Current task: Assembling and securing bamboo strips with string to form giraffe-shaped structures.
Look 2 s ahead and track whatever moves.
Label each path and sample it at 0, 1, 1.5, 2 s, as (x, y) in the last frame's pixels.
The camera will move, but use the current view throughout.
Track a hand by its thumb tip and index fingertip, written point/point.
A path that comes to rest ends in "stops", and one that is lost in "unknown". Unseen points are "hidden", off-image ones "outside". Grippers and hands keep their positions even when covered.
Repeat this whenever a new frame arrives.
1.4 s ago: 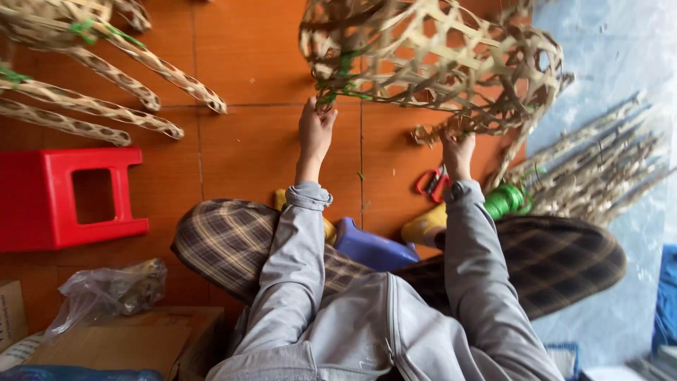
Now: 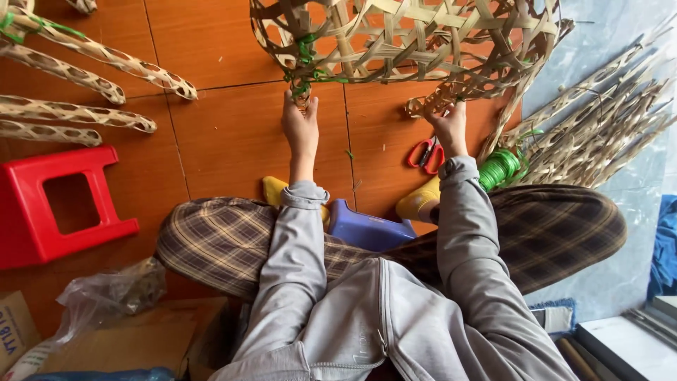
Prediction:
woven bamboo giraffe frame: (407, 38) (331, 23) (358, 132) (289, 136)
left hand: (314, 97)/(302, 89) (258, 80)/(239, 62) (368, 151)/(358, 76) (371, 192)/(393, 170)
right hand: (426, 104)/(440, 89) (468, 84)/(475, 63) (488, 183)/(495, 163) (449, 242)/(452, 215)

